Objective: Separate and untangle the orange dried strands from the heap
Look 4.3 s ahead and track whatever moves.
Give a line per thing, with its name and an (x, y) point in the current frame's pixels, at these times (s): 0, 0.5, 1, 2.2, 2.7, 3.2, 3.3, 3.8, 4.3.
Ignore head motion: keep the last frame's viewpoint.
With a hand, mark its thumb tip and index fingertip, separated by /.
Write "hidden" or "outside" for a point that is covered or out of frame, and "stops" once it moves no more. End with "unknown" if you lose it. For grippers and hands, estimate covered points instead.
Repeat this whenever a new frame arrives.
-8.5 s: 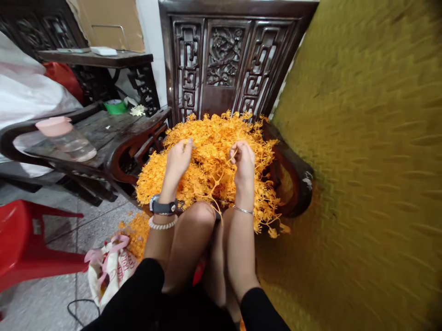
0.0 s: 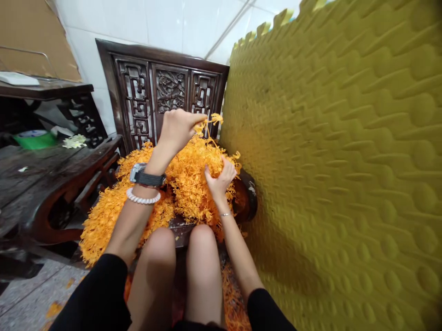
branching orange strand with florets: (211, 140) (221, 134) (246, 119) (233, 122) (235, 135) (223, 154) (220, 156) (214, 157) (211, 167)
left hand: (198, 123)/(207, 118) (217, 110)/(214, 116) (218, 169)/(212, 157) (220, 171)/(212, 148) (215, 169)/(214, 167) (220, 178)/(216, 160) (218, 186)/(215, 163) (209, 159)/(213, 162) (200, 156)/(199, 168)
right hand: (207, 166)/(220, 158) (212, 142)/(211, 136) (242, 121)/(232, 137) (250, 101)/(231, 116) (247, 121)/(229, 135) (237, 146)/(237, 149) (238, 147)/(238, 147) (222, 165)/(215, 160) (220, 171)/(216, 173)

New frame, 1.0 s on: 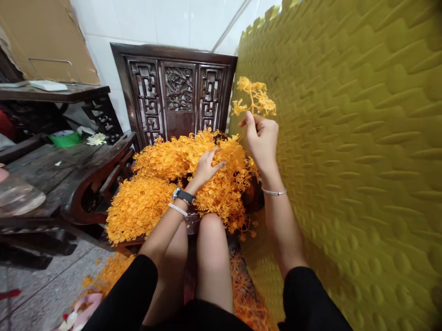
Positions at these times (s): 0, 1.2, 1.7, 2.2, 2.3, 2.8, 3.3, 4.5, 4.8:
branching orange strand with florets: (251, 109) (239, 112) (240, 124) (231, 146) (228, 148) (221, 148) (219, 158) (236, 156) (235, 169)
left hand: (226, 161)/(220, 150) (228, 162)/(220, 141) (224, 162)/(223, 160) (228, 170)/(224, 153) (227, 177)/(224, 156) (217, 151)/(220, 153) (208, 148)/(207, 160) (225, 175)/(223, 163) (221, 167)/(219, 161)
right hand: (247, 111)/(239, 128) (255, 90)/(237, 107) (251, 110)/(234, 125) (244, 137)/(244, 140) (245, 138)/(245, 138) (229, 155)/(223, 152) (227, 161)/(223, 163) (246, 155)/(242, 159) (242, 168)/(239, 166)

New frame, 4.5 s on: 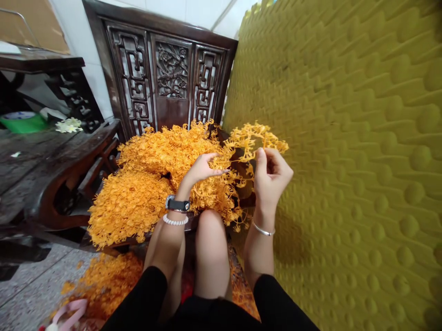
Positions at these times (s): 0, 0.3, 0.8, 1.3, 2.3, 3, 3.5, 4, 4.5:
branching orange strand with florets: (247, 152) (248, 166) (285, 132) (273, 119) (227, 147) (214, 143) (211, 140) (214, 146) (204, 140)
left hand: (228, 171)/(224, 157) (222, 162)/(221, 155) (224, 159)/(220, 159) (215, 154)/(234, 156) (221, 156)/(219, 159) (209, 149)/(204, 154) (217, 152)/(204, 140) (212, 152)/(207, 160) (204, 147)/(197, 159)
right hand: (261, 151)/(253, 155) (257, 165)/(252, 163) (314, 139)/(300, 138) (303, 104)/(288, 119) (250, 110)/(246, 124) (226, 109)/(224, 123) (222, 109)/(223, 125) unknown

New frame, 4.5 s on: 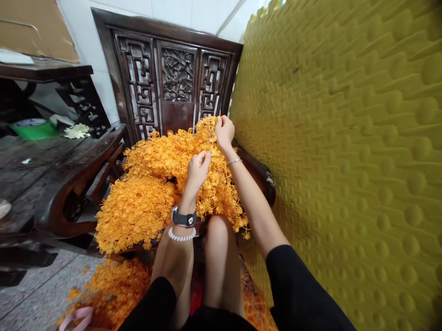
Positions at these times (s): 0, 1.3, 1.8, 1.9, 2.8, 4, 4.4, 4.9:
branching orange strand with florets: (211, 145) (260, 100) (236, 129) (226, 134) (231, 174) (203, 168) (209, 178) (196, 184)
left hand: (211, 153)/(205, 165) (228, 174)/(228, 171) (232, 135)/(220, 114) (230, 138)/(223, 125) (204, 146)/(201, 131) (172, 141)/(172, 131) (196, 145)/(207, 147) (150, 149)/(189, 127)
right hand: (220, 115)/(218, 124) (274, 73)/(280, 90) (232, 142)/(251, 139) (221, 146)/(240, 147) (260, 145)/(255, 174) (235, 145)/(235, 142) (230, 146)/(231, 138) (190, 162)/(187, 162)

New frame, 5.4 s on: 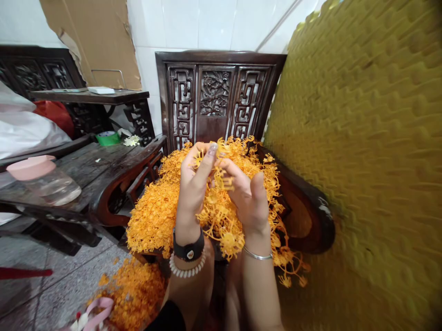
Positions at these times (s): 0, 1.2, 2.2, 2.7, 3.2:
branching orange strand with florets: (221, 207) (240, 229) (250, 240) (245, 239) (248, 238)
left hand: (216, 147)/(218, 152) (244, 162)/(223, 185) (220, 149)/(224, 175) (234, 160)/(225, 177) (206, 149)/(202, 170)
right hand: (258, 172)/(214, 171) (245, 161)/(253, 189) (231, 167)/(245, 187) (226, 174)/(240, 192) (249, 158)/(254, 185)

